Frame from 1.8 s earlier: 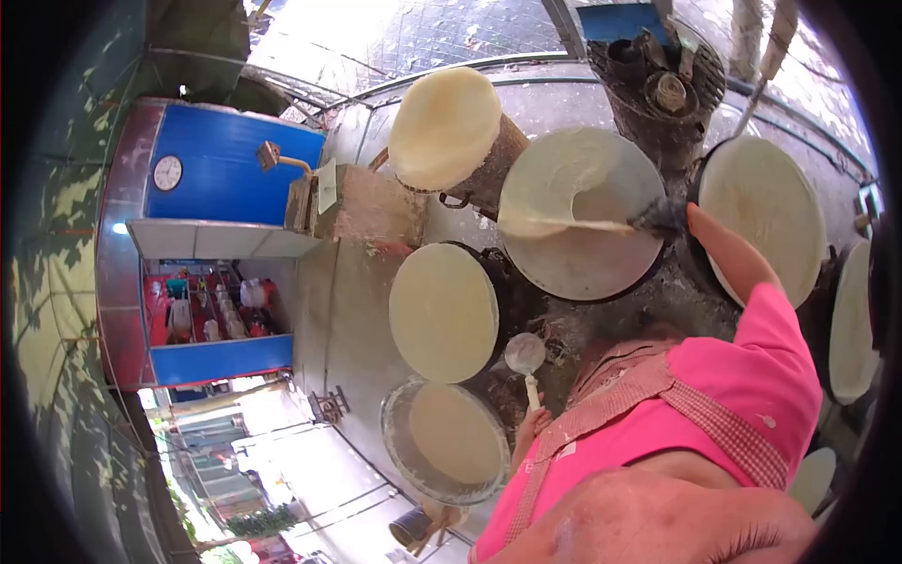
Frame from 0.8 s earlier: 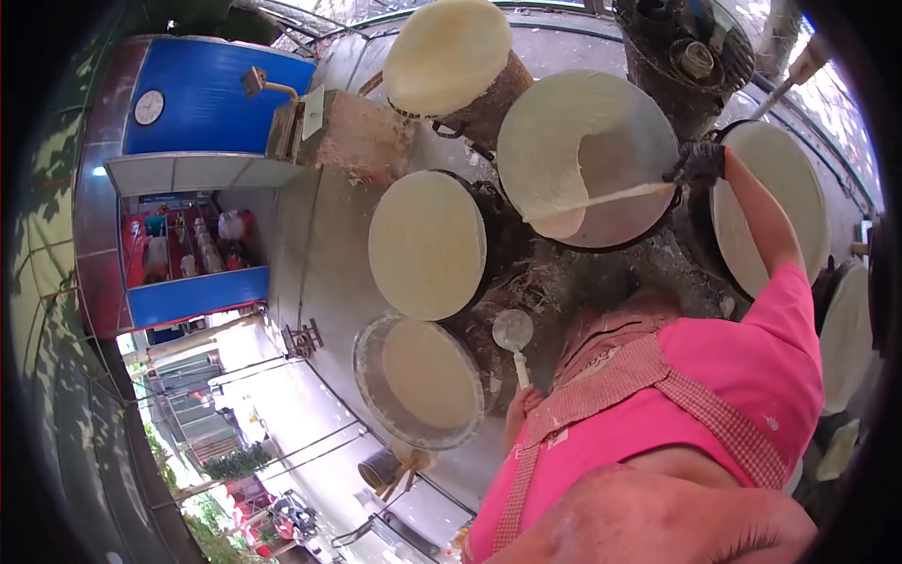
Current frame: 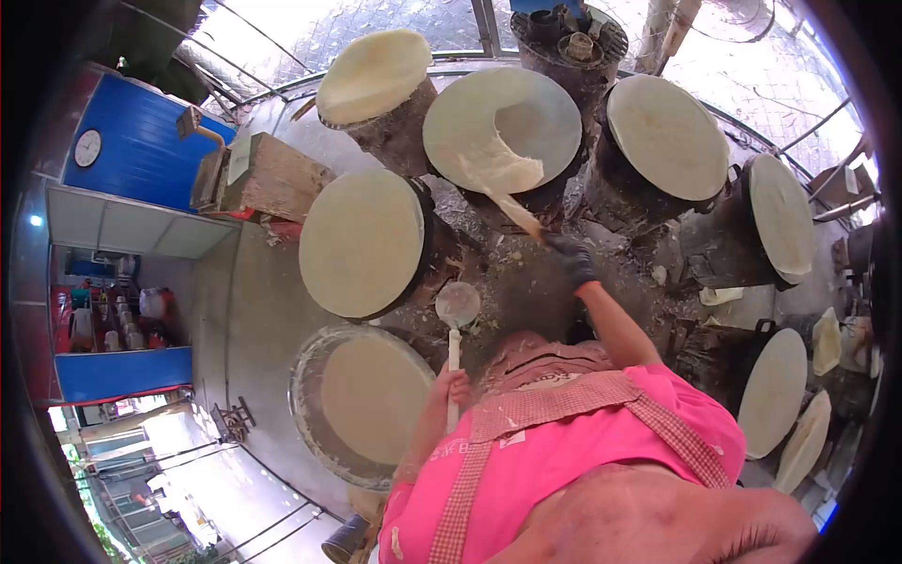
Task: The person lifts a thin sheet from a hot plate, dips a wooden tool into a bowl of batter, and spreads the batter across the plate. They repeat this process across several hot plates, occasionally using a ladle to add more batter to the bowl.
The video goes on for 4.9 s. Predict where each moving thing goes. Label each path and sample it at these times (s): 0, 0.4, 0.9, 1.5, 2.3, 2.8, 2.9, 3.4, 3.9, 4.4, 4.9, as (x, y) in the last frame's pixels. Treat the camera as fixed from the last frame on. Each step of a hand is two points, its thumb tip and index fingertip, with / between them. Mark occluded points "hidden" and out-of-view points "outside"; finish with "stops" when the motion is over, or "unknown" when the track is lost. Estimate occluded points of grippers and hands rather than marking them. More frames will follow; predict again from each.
long wooden spatula: (507, 206) (526, 193) (513, 194) (559, 129) (568, 97) (565, 99) (524, 110) (569, 133) (525, 189) (603, 216) (628, 211)
metal ladle with pale handle: (454, 343) (456, 359) (464, 344) (493, 308) (469, 308) (453, 299) (454, 291) (472, 169) (486, 234) (547, 297) (558, 316)
left hand: (500, 387)/(504, 375) (464, 398)/(466, 377) (474, 378)/(474, 362) (498, 337)/(496, 337) (483, 341)/(478, 347) (461, 325)/(461, 312) (459, 316)/(458, 304) (487, 174)/(477, 178) (487, 241)/(494, 232) (545, 315)/(554, 305) (561, 336)/(570, 324)
right hand: (564, 247)/(560, 240) (552, 227)/(554, 221) (561, 225)/(562, 222) (586, 171)/(586, 168) (584, 142)/(582, 146) (590, 123)/(590, 119) (571, 137)/(576, 140) (610, 179)/(614, 173) (593, 246)/(594, 223) (669, 248)/(670, 230) (687, 196)/(687, 190)

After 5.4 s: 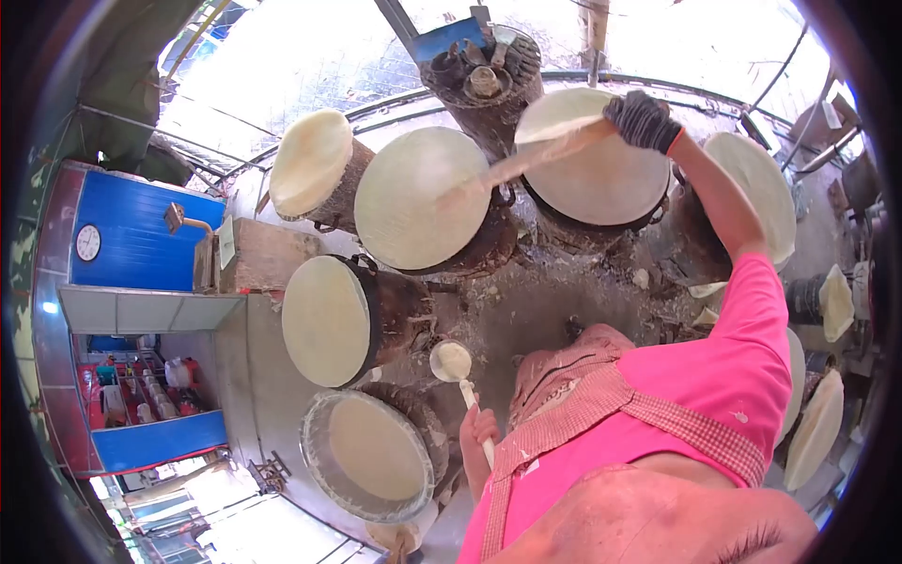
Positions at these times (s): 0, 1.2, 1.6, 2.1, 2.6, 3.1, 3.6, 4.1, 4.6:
long wooden spatula: (528, 159) (277, 94) (342, 100) (288, 216) (368, 460) (338, 464) (276, 489) (375, 427) (680, 261)
metal ladle with pale handle: (467, 392) (379, 412) (355, 395) (374, 443) (415, 474) (316, 526) (272, 540) (332, 470) (567, 234)
thin round crepe sheet: (581, 138) (253, 155) (312, 162) stops
left hand: (474, 408)/(479, 398) (390, 420)/(388, 419) (362, 405)/(361, 394) (381, 450)/(375, 439) (417, 469)/(419, 472) (321, 528)/(320, 521) (298, 547)/(303, 548) (344, 480)/(344, 493) (560, 250)/(574, 239)
right hand: (622, 123)/(619, 115) (268, 102)/(276, 108) (347, 138)/(352, 143) (316, 213)/(321, 211) (361, 432)/(362, 419) (367, 447)/(357, 434) (320, 468)/(319, 462) (433, 414)/(433, 412) (709, 332)/(715, 331)

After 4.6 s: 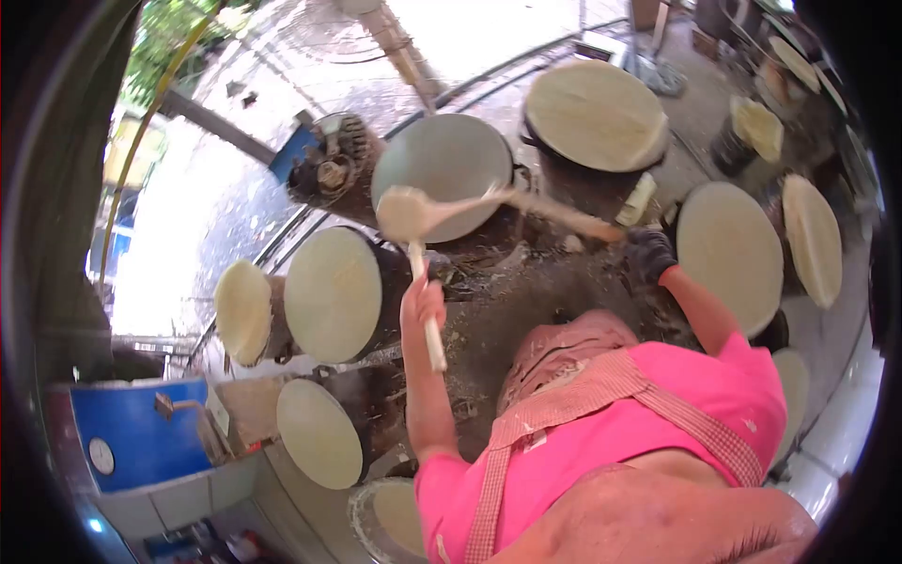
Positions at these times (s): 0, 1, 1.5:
long wooden spatula: (554, 211) (432, 149) (476, 137)
metal ladle with pale handle: (419, 262) (374, 203) (387, 271)
left hand: (421, 277)/(426, 262) (382, 218)/(368, 194) (398, 301)/(383, 275)
right hand: (623, 249)/(630, 243) (471, 179)/(477, 175) (499, 179)/(502, 171)

